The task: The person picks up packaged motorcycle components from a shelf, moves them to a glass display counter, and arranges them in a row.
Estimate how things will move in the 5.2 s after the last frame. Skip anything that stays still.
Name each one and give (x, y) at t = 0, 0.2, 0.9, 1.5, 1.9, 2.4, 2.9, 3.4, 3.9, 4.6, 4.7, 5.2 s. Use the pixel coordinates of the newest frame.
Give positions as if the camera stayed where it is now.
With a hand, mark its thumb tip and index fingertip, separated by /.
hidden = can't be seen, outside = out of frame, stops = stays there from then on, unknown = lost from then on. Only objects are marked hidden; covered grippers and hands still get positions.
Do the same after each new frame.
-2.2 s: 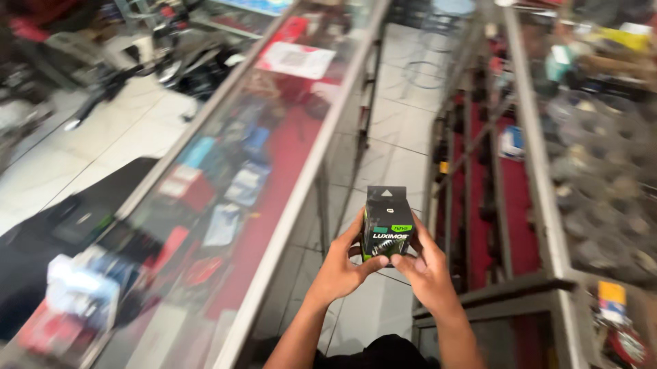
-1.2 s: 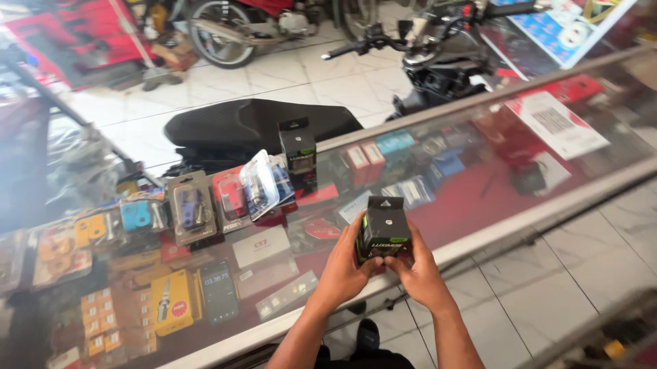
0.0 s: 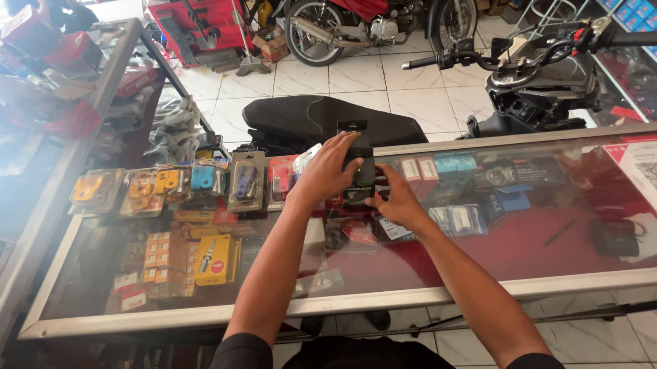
left hand: (360, 160)/(356, 131) (357, 161)/(359, 144) (353, 157)/(358, 138) (360, 151)/(337, 108) (357, 150)/(342, 117) (356, 151)/(340, 117) (357, 150)/(340, 115) (356, 175)/(341, 143) (388, 235)/(383, 206) (399, 306)/(406, 274) (398, 323)/(409, 289) outside
right hand: (366, 202)/(369, 170) (364, 202)/(368, 169) (360, 199)/(369, 163) (360, 199)/(372, 158) (361, 198)/(372, 157) (361, 199)/(373, 156) (362, 198)/(373, 155) (387, 190)/(399, 153) (401, 242)/(408, 211) (411, 315)/(431, 288) (410, 333)/(433, 306) outside

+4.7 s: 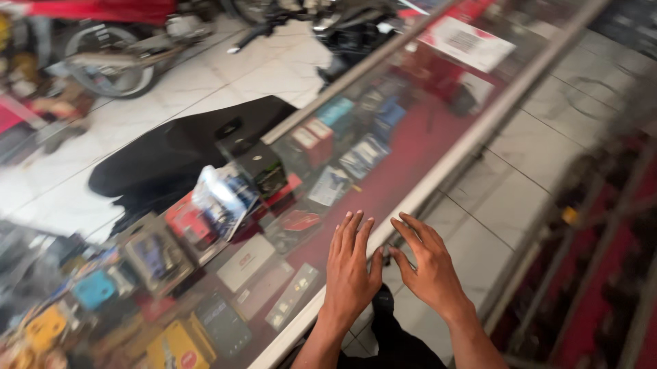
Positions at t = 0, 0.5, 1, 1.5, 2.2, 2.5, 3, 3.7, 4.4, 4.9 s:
left hand: (378, 251)/(370, 218) (442, 286)/(447, 254) (555, 342)/(575, 309) outside outside outside outside outside outside outside
right hand: (391, 251)/(393, 219) (453, 294)/(469, 265) (572, 343)/(599, 318) outside outside outside outside outside outside outside

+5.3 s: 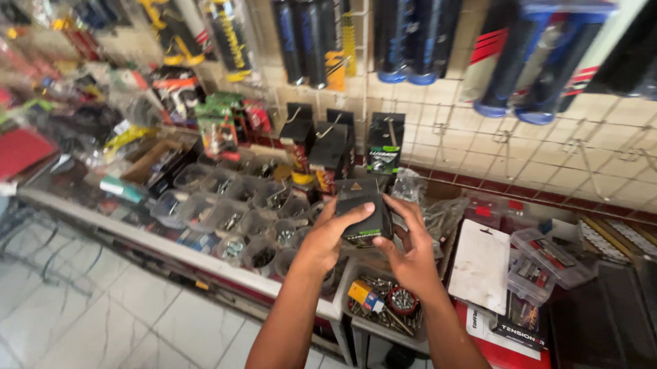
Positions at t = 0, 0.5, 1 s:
black and green Luximos box: (363, 212) (328, 257) (286, 339)
left hand: (369, 206)/(370, 195) (334, 257)/(330, 239) (266, 339)/(277, 325)
right hand: (372, 238)/(385, 196) (335, 288)/(345, 235) outside/(289, 310)

